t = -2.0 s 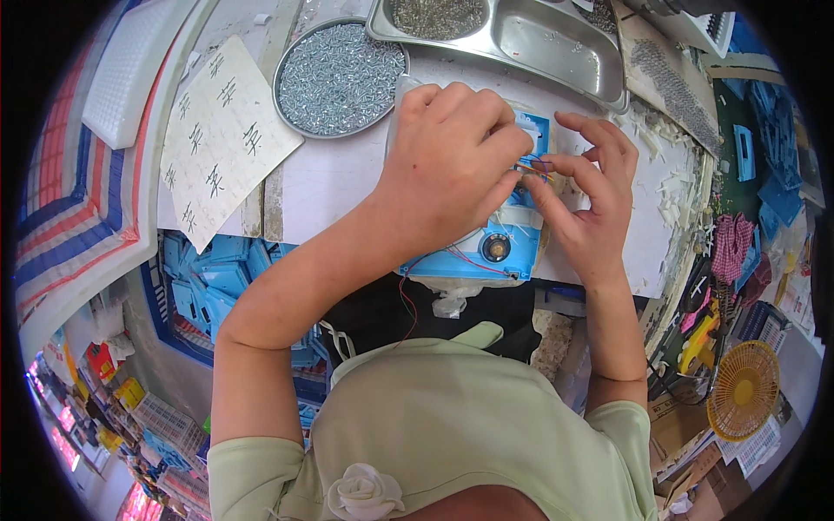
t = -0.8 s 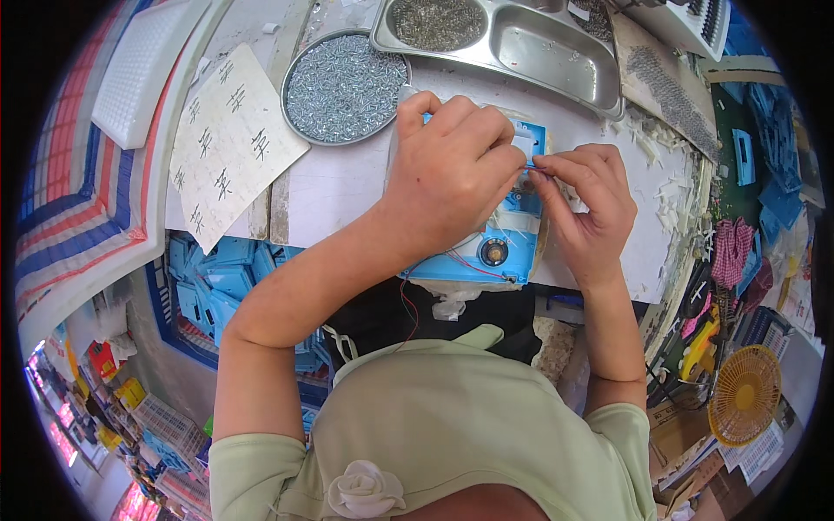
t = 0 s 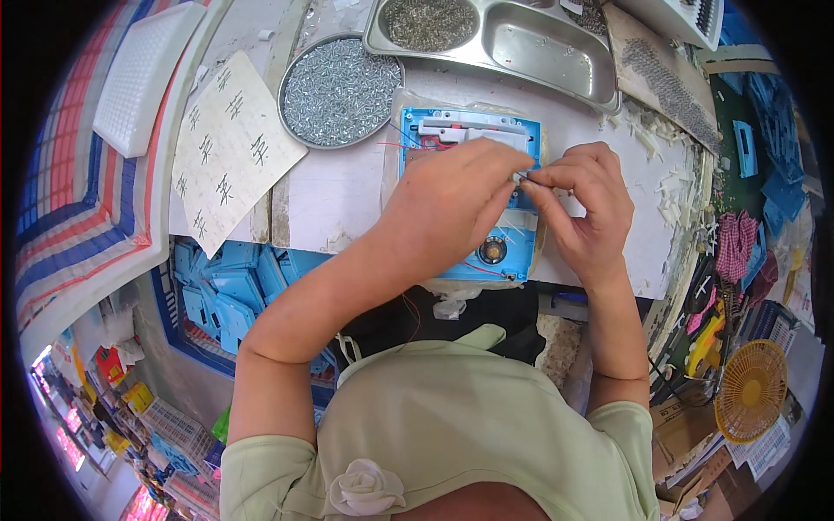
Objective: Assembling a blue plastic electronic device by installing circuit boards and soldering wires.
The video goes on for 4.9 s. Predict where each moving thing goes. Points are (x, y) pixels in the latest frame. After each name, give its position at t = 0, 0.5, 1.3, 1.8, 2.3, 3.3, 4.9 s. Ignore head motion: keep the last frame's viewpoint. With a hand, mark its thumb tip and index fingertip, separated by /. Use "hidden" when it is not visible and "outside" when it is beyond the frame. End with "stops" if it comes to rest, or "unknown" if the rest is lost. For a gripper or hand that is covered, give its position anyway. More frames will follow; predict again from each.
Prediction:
black-handled soldering iron: hidden hidden (661, 309) (596, 248) (597, 246) (606, 255) (603, 262)
left hand: (505, 181)/(523, 163) (506, 184)/(515, 177) (501, 179)/(503, 173) (500, 181)/(502, 173) (499, 180)/(503, 174) (502, 192)/(509, 182) (502, 192)/(511, 183)
right hand: (524, 187)/(540, 177) (717, 309)/(715, 304) (677, 340)/(680, 298) (576, 249)/(602, 231) (571, 251)/(599, 233) (584, 260)/(612, 246) (577, 266)/(608, 253)

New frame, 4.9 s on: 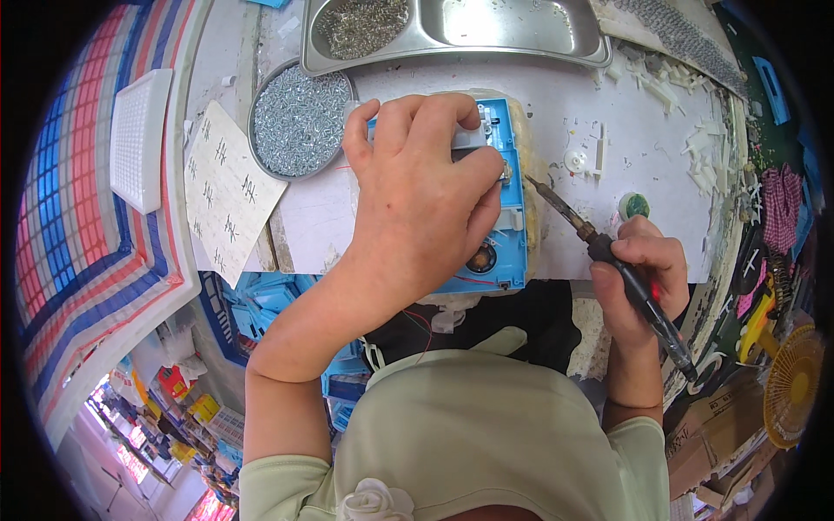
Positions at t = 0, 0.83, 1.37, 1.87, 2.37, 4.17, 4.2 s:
black-handled soldering iron: (612, 258) (625, 251) (629, 229) (509, 122) (474, 145) (552, 234) (553, 234)
red and blue wire pair: hidden (380, 162) (400, 176) (456, 158) (442, 168) (435, 163) (435, 163)
left hand: (480, 189)/(485, 179) (384, 174)/(369, 129) (383, 195)/(381, 177) (442, 172)/(443, 162) (425, 179)/(420, 169) (432, 168)/(419, 168) (431, 168)/(419, 168)
right hand: (582, 264)/(616, 246) (598, 257)/(631, 239) (610, 240)/(644, 216) (476, 168)/(489, 82) (462, 182)/(445, 128) (546, 248)/(550, 225) (547, 248)/(552, 226)

